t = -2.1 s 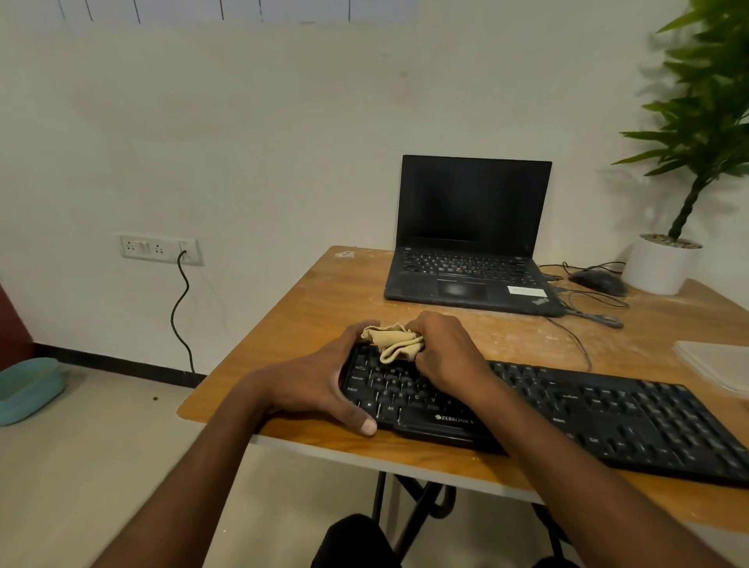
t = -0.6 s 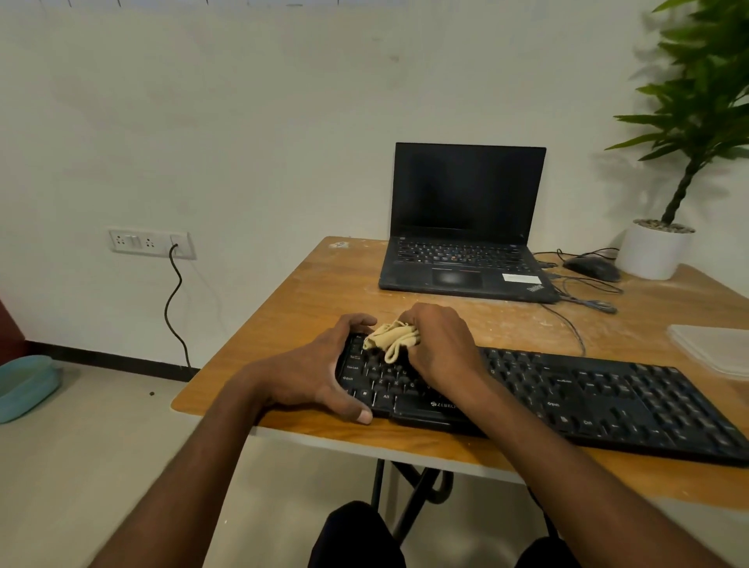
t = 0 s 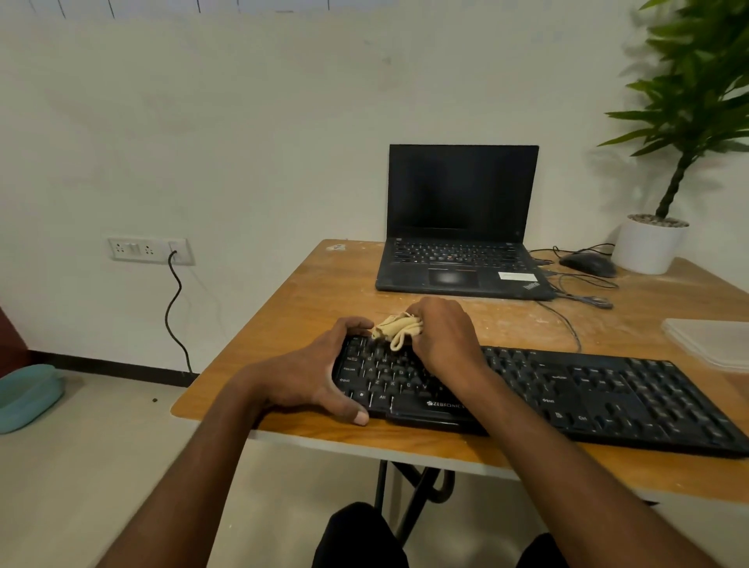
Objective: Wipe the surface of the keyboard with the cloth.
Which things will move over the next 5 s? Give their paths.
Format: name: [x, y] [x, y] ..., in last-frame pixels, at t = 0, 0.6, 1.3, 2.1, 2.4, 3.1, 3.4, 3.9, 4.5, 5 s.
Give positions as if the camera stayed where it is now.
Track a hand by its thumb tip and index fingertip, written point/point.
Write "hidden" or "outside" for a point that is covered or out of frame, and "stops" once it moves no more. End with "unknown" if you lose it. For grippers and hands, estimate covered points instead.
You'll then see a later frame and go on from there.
yellow cloth: [397, 329] [411, 335] [417, 343] [433, 332] [439, 384] [446, 384] [444, 359] [465, 410] [478, 396] [480, 348]
right hand: [422, 333]/[402, 328] [439, 344]/[417, 339] [440, 346]/[422, 347] [454, 336]/[435, 334] [458, 385]/[427, 369] [461, 382]/[436, 367] [458, 358]/[440, 346] [483, 408]/[451, 384] [498, 393]/[467, 371] [503, 351]/[477, 336]

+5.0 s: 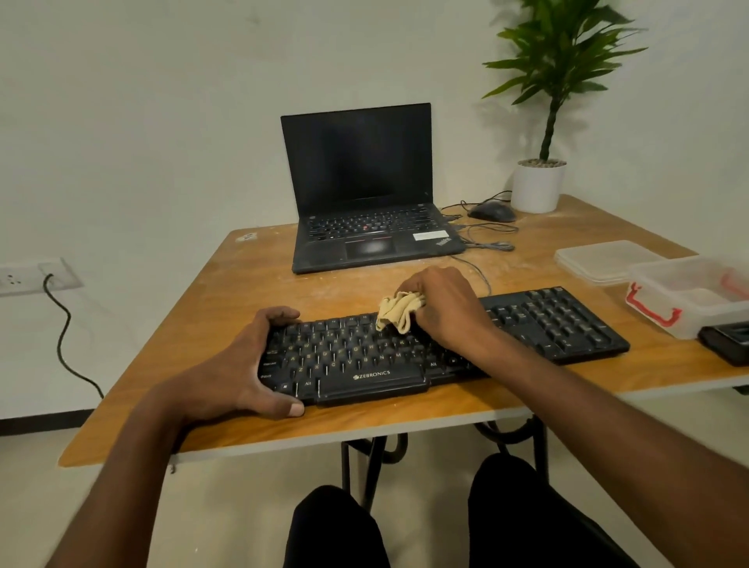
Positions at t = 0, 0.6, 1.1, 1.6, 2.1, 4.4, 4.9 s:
yellow cloth: [399, 310] [416, 298] [444, 319] [484, 349] [462, 297] [562, 324] [536, 276]
right hand: [420, 308]/[394, 299] [437, 297]/[410, 292] [458, 320]/[432, 308] [497, 346]/[463, 329] [480, 299]/[454, 287] [587, 326]/[549, 304] [556, 274]/[533, 265]

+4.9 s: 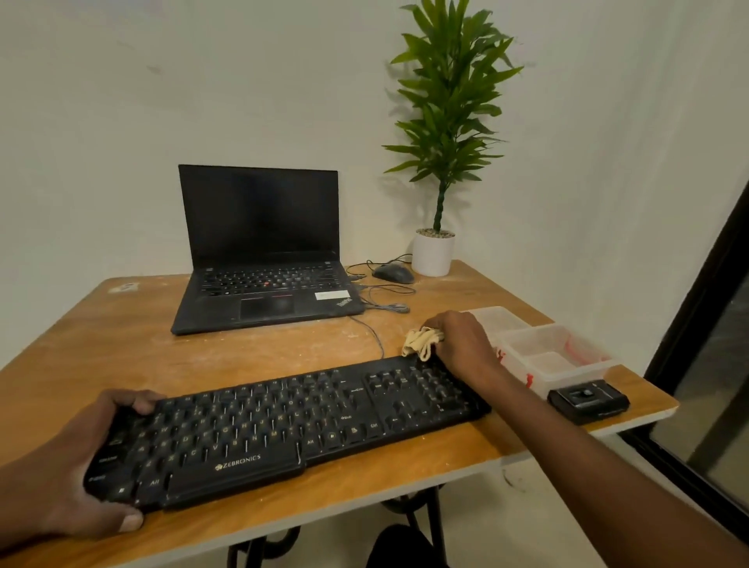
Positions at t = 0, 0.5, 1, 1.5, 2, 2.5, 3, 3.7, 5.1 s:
yellow cloth: [421, 342] [468, 382] [443, 419] [386, 453] [245, 480] [356, 346] [349, 367] [230, 378] [392, 380]
black keyboard: hidden [299, 420] [302, 421] [314, 419] [323, 415] [313, 420] [321, 419] [335, 414] [313, 420]
right hand: [437, 341]/[419, 331] [491, 394]/[471, 382] [465, 454]/[446, 404] [417, 495]/[392, 431] [268, 520]/[246, 459] [361, 348]/[346, 339] [357, 364]/[340, 354] [240, 370]/[217, 370] [404, 391]/[383, 383]

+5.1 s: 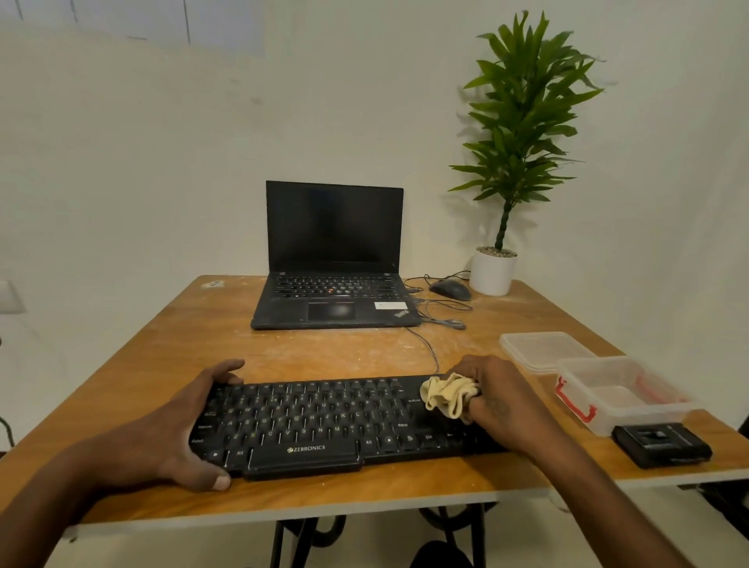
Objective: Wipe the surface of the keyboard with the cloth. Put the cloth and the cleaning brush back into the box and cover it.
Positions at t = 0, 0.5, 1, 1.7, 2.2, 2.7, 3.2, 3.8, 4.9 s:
yellow cloth: [448, 394] [399, 376] [411, 325] [427, 304] [447, 313] [575, 338] [641, 368] [624, 398] [644, 379]
left hand: [224, 494]/[247, 361] [308, 410]/[285, 327] [427, 297]/[402, 317] [399, 230]/[411, 260] [430, 228]/[455, 247] [540, 319]/[511, 301] [629, 367]/[615, 342] [617, 379]/[588, 372] [656, 447]/[637, 436]
right hand: [459, 406]/[439, 395] [390, 364]/[384, 357] [443, 298]/[387, 312] [460, 309]/[435, 300] [478, 326]/[441, 306] [610, 322]/[614, 299] [659, 356]/[643, 345] [637, 384]/[634, 378] [688, 434]/[696, 426]

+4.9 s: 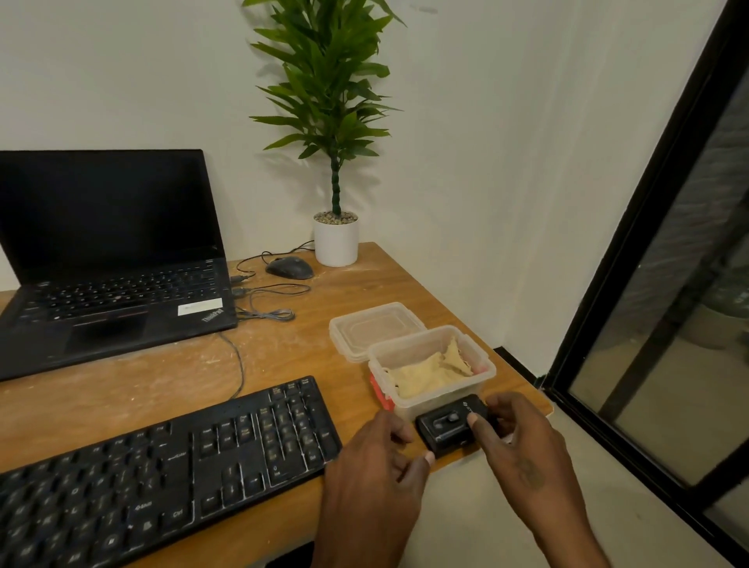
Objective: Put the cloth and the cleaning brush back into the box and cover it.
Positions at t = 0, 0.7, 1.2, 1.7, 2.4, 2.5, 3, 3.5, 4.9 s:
black cleaning brush: [454, 424] [455, 411] [424, 372] stops
clear plastic lid: [374, 328] [374, 328] [374, 328] [374, 328] [386, 315] [386, 297] [431, 352] [427, 359] [424, 360]
left hand: [436, 446]/[415, 442] [439, 440]/[433, 432] [416, 363]/[414, 347] [397, 332]/[401, 331] [344, 313]/[355, 317] [347, 302]/[341, 298] [383, 366]/[370, 346] [380, 376]/[363, 352] [380, 364]/[372, 337]
right hand: [475, 412]/[484, 400] [472, 408]/[482, 385] [435, 349]/[432, 346] [444, 327]/[442, 308] [424, 290]/[423, 288] [432, 274]/[433, 277] [487, 336]/[483, 330] [478, 344]/[476, 337] [478, 345]/[475, 345]

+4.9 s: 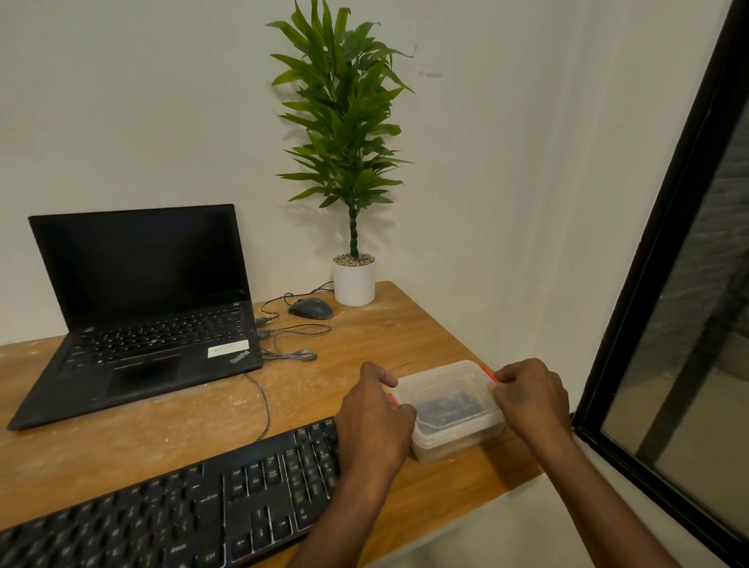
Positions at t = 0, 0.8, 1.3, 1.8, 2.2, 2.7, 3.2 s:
black keyboard: [176, 509] [176, 509] [176, 509] [176, 509] [176, 509] [196, 518] [190, 427]
black cleaning brush: [446, 411] [438, 405] [396, 342] [391, 346] [391, 346] hidden hidden
clear plastic lid: [445, 399] [436, 392] [396, 332] stops
clear plastic box with red latches: [448, 422] [435, 414] [398, 348] stops
left hand: [401, 404]/[393, 378] [411, 410]/[384, 368] [377, 347]/[353, 326] [319, 365]/[300, 337] [55, 518]/[29, 470] outside outside
right hand: [497, 384]/[495, 384] [493, 379]/[489, 374] [438, 324]/[436, 326] [433, 337]/[445, 331] [335, 443]/[351, 428] [314, 451]/[340, 439] [276, 374]/[304, 376]

